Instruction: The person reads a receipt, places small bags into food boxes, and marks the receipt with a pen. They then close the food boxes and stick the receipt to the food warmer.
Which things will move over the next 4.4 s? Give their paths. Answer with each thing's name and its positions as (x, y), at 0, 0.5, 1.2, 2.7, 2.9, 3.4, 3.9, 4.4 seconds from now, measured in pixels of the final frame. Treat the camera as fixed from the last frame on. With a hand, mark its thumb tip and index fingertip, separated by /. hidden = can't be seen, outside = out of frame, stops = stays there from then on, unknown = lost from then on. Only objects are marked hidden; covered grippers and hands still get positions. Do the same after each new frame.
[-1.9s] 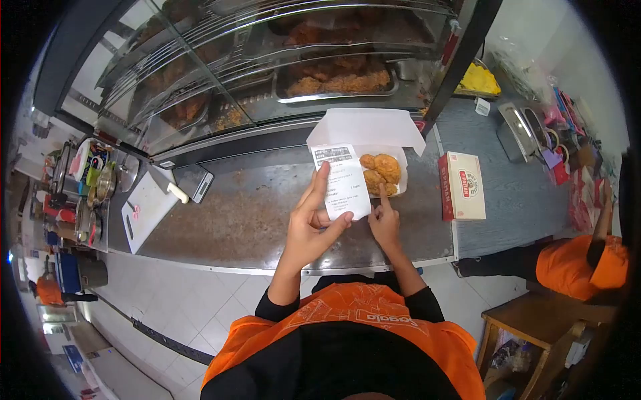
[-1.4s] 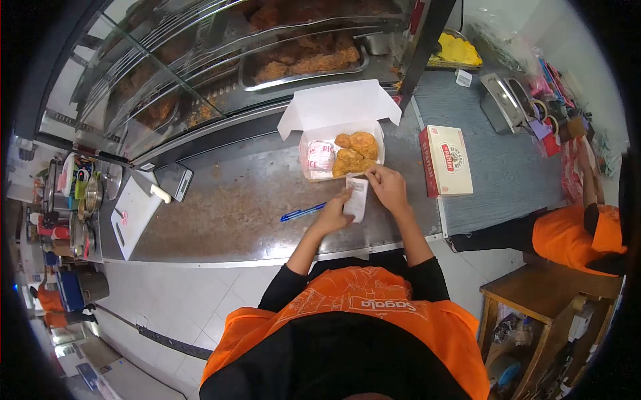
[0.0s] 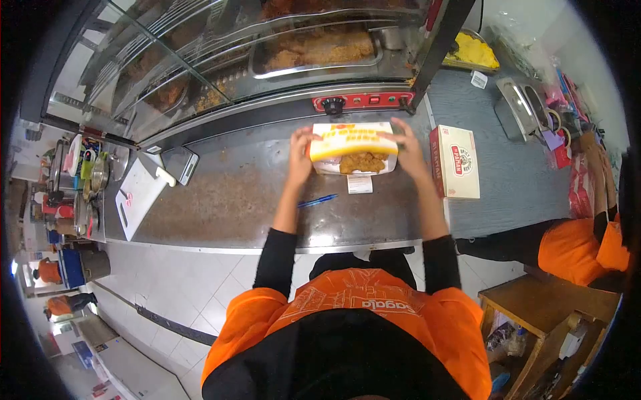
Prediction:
white paper receipt: (360, 184) (360, 184) (360, 184) (365, 182) (364, 190) (347, 161) (338, 159) (334, 156)
left hand: (314, 145)/(317, 136) (313, 135)/(313, 124) (331, 168)/(324, 137) (367, 187)/(350, 169) (363, 195)/(364, 175) (344, 169)/(335, 142) (343, 171)/(324, 144) (341, 168)/(334, 153)
right hand: (390, 143)/(381, 130) (390, 133)/(384, 120) (380, 170)/(388, 147) (374, 171)/(378, 143) (377, 171)/(384, 143) (408, 175)/(421, 158) (443, 94)/(450, 92) (471, 79)/(476, 83)

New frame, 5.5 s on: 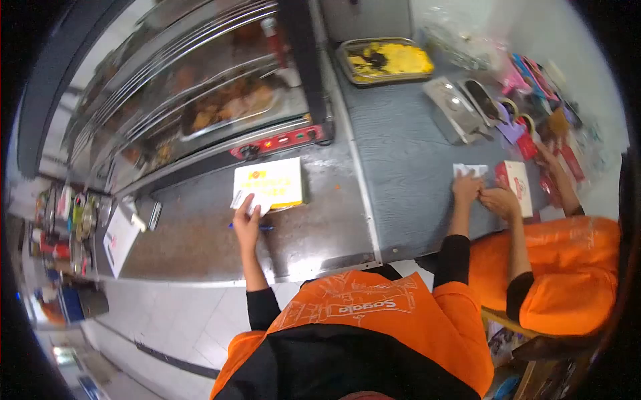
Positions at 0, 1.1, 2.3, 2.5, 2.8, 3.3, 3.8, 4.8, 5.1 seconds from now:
white and yellow food box: (268, 184) (264, 187) (430, 182) (430, 183) (428, 180) (332, 247) hidden hidden hidden
white paper receipt: (251, 203) (225, 211) (395, 193) (397, 194) (398, 194) (398, 194) hidden hidden hidden
white paper receipt with barcode: (470, 171) hidden (516, 173) (516, 173) (516, 173) (516, 173) (516, 173) hidden hidden
left hand: (259, 208)/(252, 196) (228, 211)/(218, 199) (397, 200)/(393, 182) (397, 208)/(395, 187) (387, 216)/(386, 192) (276, 226)/(270, 212) (211, 241)/(204, 231) (205, 233)/(204, 226) (211, 233)/(208, 225)
right hand: (461, 169)/(475, 171) (275, 212)/(252, 172) (416, 194)/(438, 166) (416, 198)/(437, 165) (408, 197)/(423, 164) (206, 50)/(207, 34) unknown

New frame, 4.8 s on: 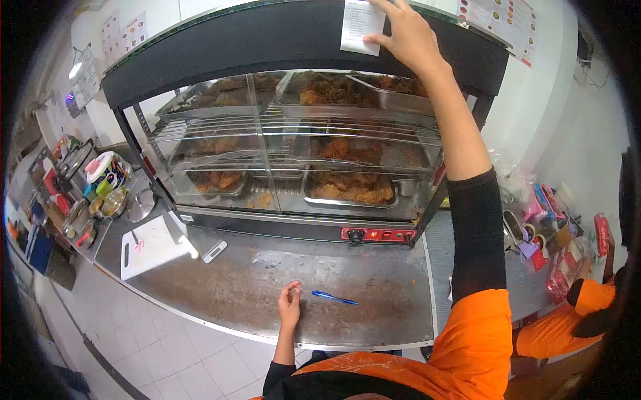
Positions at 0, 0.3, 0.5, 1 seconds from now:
white printed order slip: (362, 26) (361, 26) (356, 26) (291, 26)
left hand: (298, 289)/(297, 282) (302, 292)/(301, 284) (303, 293)/(302, 285) (293, 301)/(293, 294)
right hand: (373, 36)/(377, 2) (370, 44)/(372, 3) (362, 42)/outside (308, 37)/outside

